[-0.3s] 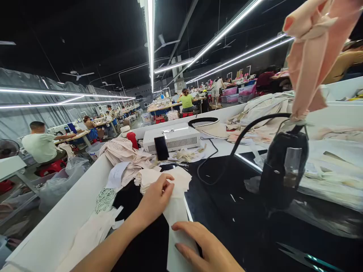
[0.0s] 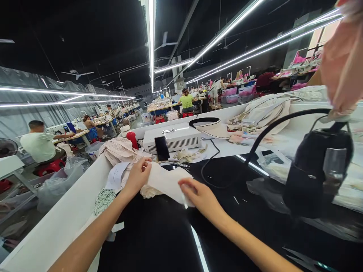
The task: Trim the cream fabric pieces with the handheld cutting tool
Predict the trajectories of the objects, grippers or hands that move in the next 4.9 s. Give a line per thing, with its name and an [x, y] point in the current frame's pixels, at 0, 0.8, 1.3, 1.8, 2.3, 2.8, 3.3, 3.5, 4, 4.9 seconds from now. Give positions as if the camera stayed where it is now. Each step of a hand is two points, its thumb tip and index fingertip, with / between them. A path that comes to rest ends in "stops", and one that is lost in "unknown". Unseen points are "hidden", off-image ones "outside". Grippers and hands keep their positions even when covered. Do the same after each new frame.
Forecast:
cream fabric piece: [89, 243] [89, 243] [89, 243] [73, 267] outside [141, 253] [151, 249] [153, 247] [151, 255] [176, 242]
left hand: [155, 164]/[152, 161] [147, 178]/[146, 174] [96, 222]/[93, 217] unknown
right hand: [181, 185]/[177, 187] [174, 175]/[174, 171] [173, 203]/[170, 204] [168, 213]/[167, 216] [159, 224]/[157, 225] [147, 233]/[155, 245] [158, 242]/[161, 234] [156, 257]/[166, 251] outside [186, 227]/[178, 232]

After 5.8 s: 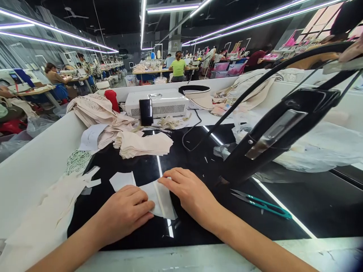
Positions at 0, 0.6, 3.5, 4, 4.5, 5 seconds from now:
black handheld cutting tool: [275, 134] [275, 134] [275, 134] [263, 136] [220, 172] [215, 173]
cream fabric piece: [149, 196] [142, 202] [136, 197] stops
left hand: [151, 210]/[152, 208] [134, 196]/[126, 210] [160, 219]/[164, 222] [163, 217]/[167, 225] [164, 215]/[168, 219] [166, 220]/[172, 219]
right hand: [173, 183]/[158, 184] [170, 207]/[158, 214] [275, 185]/[324, 124] [245, 173]/[225, 140] [192, 194]/[199, 164] [192, 193]/[196, 165]

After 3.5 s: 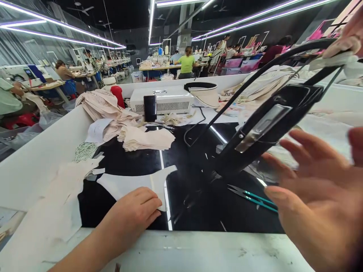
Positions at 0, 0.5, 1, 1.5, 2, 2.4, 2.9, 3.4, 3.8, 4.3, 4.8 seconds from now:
black handheld cutting tool: [264, 128] [250, 128] [197, 155] [189, 156] [181, 156] [181, 156] [187, 156] [195, 153] stops
left hand: [158, 206]/[161, 209] [161, 205]/[164, 212] [163, 203]/[166, 208] [164, 208]/[169, 207] [164, 211]/[168, 201] [165, 210]/[168, 202] [162, 211]/[168, 203] [163, 217]/[168, 205] [163, 215]/[168, 204] stops
right hand: [266, 176]/[321, 120] [234, 161]/[223, 133] [185, 178]/[195, 154] [184, 178]/[191, 155] [181, 177]/[189, 154] [182, 177]/[189, 154] [181, 177]/[191, 156] [184, 180]/[194, 155] [183, 179]/[192, 155] [181, 176]/[193, 156] [179, 179]/[191, 156]

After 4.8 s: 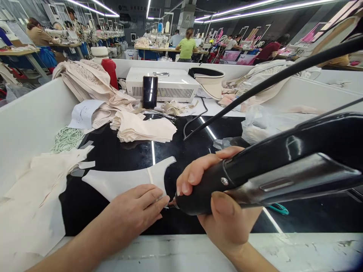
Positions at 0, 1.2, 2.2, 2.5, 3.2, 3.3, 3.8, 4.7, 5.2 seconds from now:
black handheld cutting tool: [272, 166] [258, 129] [247, 131] [260, 132] [246, 130] [245, 130] [251, 132] [251, 129] [266, 130]
cream fabric piece: [128, 182] [128, 198] [124, 196] stops
left hand: [162, 211]/[169, 200] [169, 186]/[179, 182] [172, 187]/[176, 181] [171, 188]/[176, 180] [172, 187]/[176, 179] [170, 187]/[176, 180] [166, 190]/[170, 185] [171, 190]/[171, 185] [167, 190]/[171, 185]
right hand: [213, 193]/[223, 158] [216, 135]/[233, 132] [208, 137]/[222, 132] [216, 138]/[230, 132] [209, 137]/[223, 133] [207, 138]/[221, 134] [209, 138]/[223, 132] [210, 136]/[222, 128] [222, 139]/[230, 129]

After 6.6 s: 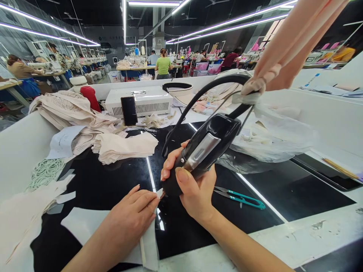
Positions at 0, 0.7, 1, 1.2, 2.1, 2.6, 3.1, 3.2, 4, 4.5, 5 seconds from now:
black handheld cutting tool: [203, 153] [208, 149] [201, 152] [210, 147] [205, 146] [236, 171] [240, 182] [241, 185] [244, 189] [216, 163] [204, 158]
cream fabric piece: [107, 227] [107, 227] [108, 227] [107, 226] [107, 227] [116, 211] [116, 210] [116, 210] [118, 211] stops
left hand: [154, 211]/[165, 199] [153, 208]/[161, 201] [154, 208]/[163, 198] [153, 208]/[160, 200] [152, 208]/[160, 199] [132, 218]/[157, 203] [134, 215]/[157, 205] [136, 217]/[156, 206] [157, 242]/[161, 214] [159, 241]/[161, 214] [159, 244]/[162, 216]
right hand: [174, 167]/[184, 148] [177, 164]/[187, 148] [172, 162]/[183, 151] [178, 158]/[189, 147] [175, 157]/[189, 148] [189, 183]/[207, 164] [184, 195]/[209, 174] [184, 200]/[210, 176] [193, 201]/[207, 181] [175, 175]/[191, 162] [168, 171]/[182, 158]

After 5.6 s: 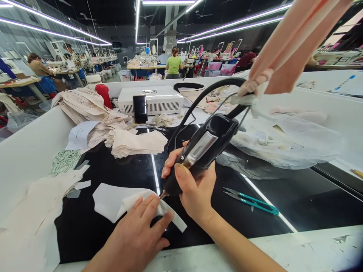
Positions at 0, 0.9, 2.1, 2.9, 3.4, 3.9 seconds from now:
black handheld cutting tool: [201, 151] [199, 149] [277, 173] [275, 182] [273, 181] [242, 164]
cream fabric piece: [129, 201] [130, 201] [152, 218] [147, 208] stops
left hand: [166, 239]/[170, 213] [154, 232]/[164, 208] [149, 214]/[159, 218] [167, 226]/[178, 221] [162, 227]/[175, 222] [158, 221]/[175, 219]
right hand: [171, 159]/[185, 149] [167, 159]/[183, 148] [227, 190]/[231, 171] [222, 197]/[231, 182] [216, 201]/[223, 178] [201, 179]/[208, 156]

